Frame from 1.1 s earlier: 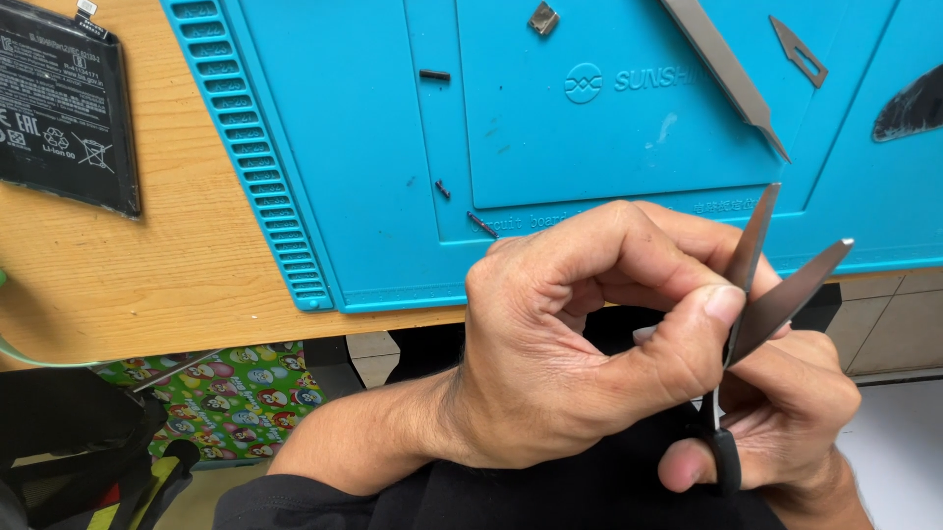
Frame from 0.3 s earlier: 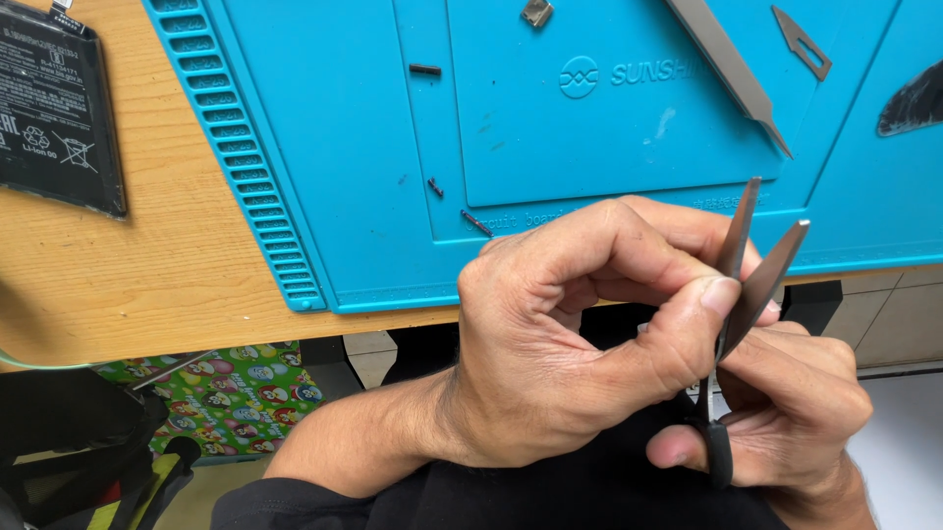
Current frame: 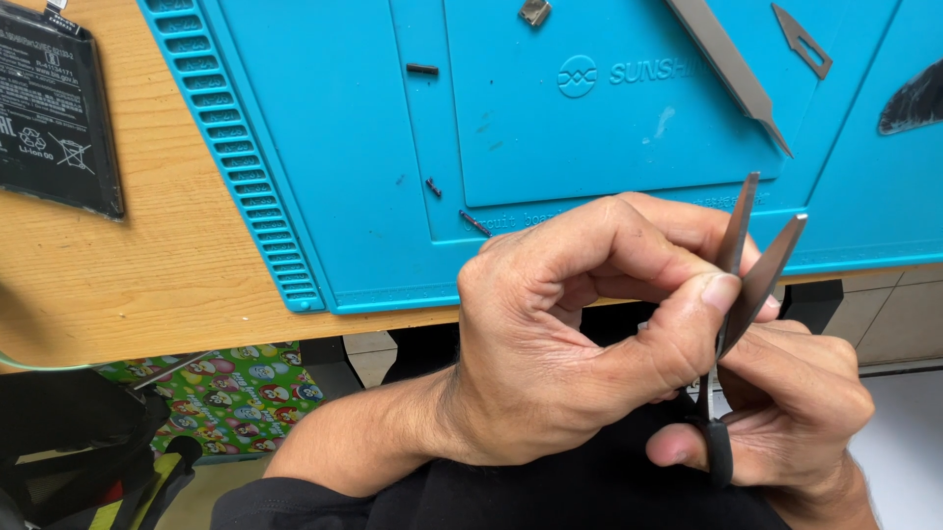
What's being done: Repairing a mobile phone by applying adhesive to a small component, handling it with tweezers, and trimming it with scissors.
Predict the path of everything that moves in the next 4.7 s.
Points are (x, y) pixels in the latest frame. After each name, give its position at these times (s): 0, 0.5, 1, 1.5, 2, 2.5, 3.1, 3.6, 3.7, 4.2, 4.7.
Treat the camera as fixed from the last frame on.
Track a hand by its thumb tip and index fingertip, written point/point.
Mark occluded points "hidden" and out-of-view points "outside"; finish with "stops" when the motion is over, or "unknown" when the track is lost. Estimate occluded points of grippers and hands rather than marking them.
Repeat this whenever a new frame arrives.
black-handled scissors: (718, 347) (708, 323) (712, 349) (711, 350) (715, 347) (715, 339) (716, 335) (701, 316) (697, 310) (717, 333) (720, 348)
left hand: (721, 295)/(702, 303) (717, 274)/(684, 288) (695, 267)/(681, 278) (718, 287)/(712, 288) (719, 277)/(699, 279) (714, 273)/(700, 278) (715, 273)/(702, 276) (698, 245)/(682, 252) (693, 237)/(679, 243) (699, 238)/(682, 248) (705, 256)/(697, 259)
right hand: (659, 450)/(682, 378) (650, 411)/(667, 337) (664, 464)/(658, 336) (663, 460)/(669, 352) (667, 456)/(664, 343) (661, 437)/(672, 373) (657, 427)/(686, 392) (643, 383)/(676, 361) (640, 373)/(665, 325) (695, 439)/(652, 321) (672, 435)/(668, 338)

